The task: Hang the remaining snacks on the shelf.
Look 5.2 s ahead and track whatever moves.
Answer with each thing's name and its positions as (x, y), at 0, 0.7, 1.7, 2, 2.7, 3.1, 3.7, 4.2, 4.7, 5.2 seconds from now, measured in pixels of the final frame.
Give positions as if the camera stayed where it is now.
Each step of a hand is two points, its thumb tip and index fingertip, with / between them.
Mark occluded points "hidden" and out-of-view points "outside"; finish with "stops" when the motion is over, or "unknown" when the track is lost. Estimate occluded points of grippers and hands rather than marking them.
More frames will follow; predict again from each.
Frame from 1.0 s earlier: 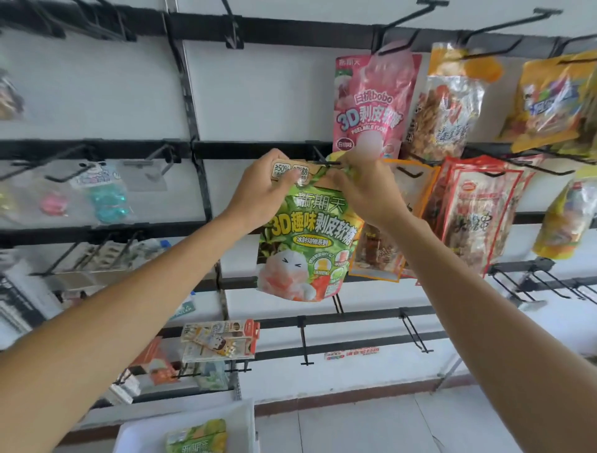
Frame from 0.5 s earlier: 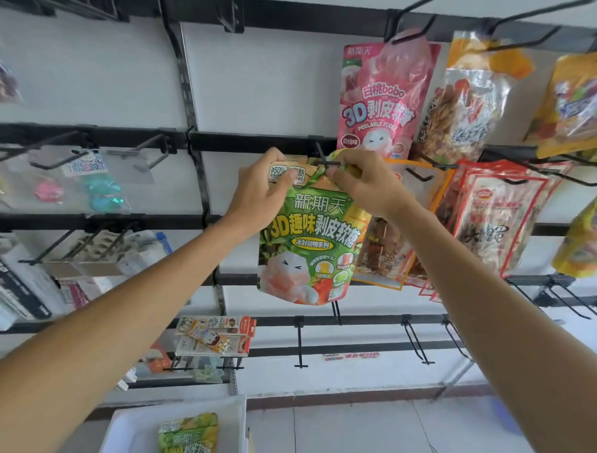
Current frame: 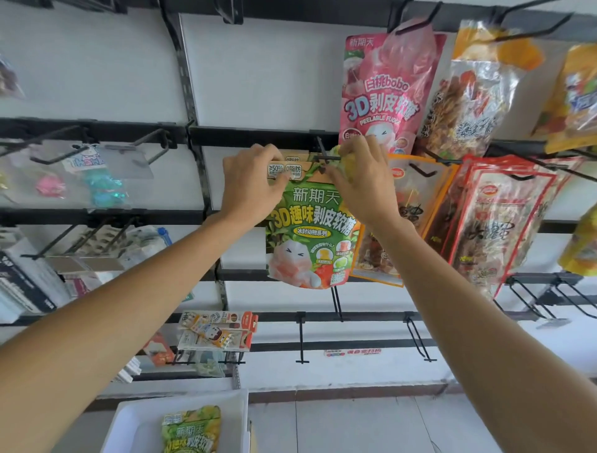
green gummy candy pouch: (191, 435) (191, 435) (191, 435) (191, 435) (191, 435) (185, 451) (169, 449) (166, 428) (202, 378) (237, 277)
left hand: (288, 171)/(281, 160) (286, 253)/(304, 214) (127, 440)/(144, 395) outside/(124, 428) outside outside outside (107, 449)/(113, 424) (105, 446)/(121, 406) (132, 269)/(147, 239)
right hand: (329, 167)/(342, 155) (317, 240)/(323, 204) (162, 426)/(179, 387) outside/(168, 427) outside outside/(216, 448) outside outside/(176, 441) (197, 432)/(205, 402) (213, 365)/(267, 294)

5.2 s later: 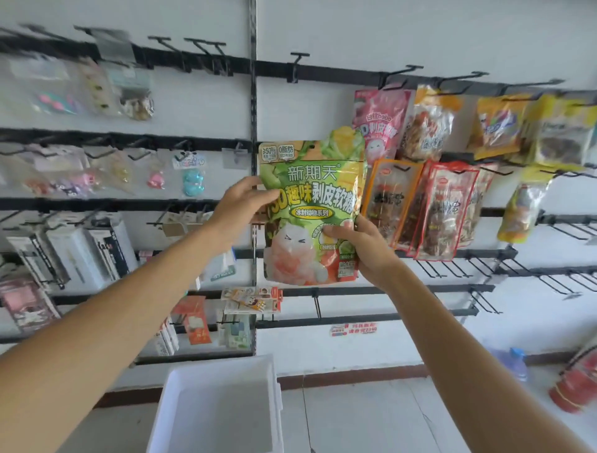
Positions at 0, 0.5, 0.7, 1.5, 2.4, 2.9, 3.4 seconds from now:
green gummy candy pouch: (311, 211) (299, 196) (290, 206) (320, 212) (339, 199) (337, 201) (333, 204)
left hand: (279, 193)/(277, 184) (283, 154)/(282, 146) (287, 168)/(288, 159) (316, 169)/(316, 166) (332, 160)/(329, 158) (333, 162)/(330, 161) (328, 176)/(333, 162)
right hand: (319, 232)/(328, 219) (321, 187)/(334, 172) (323, 161)/(335, 145) (342, 171)/(344, 171) (361, 183)/(358, 180) (350, 159)/(353, 159) (348, 162)/(353, 158)

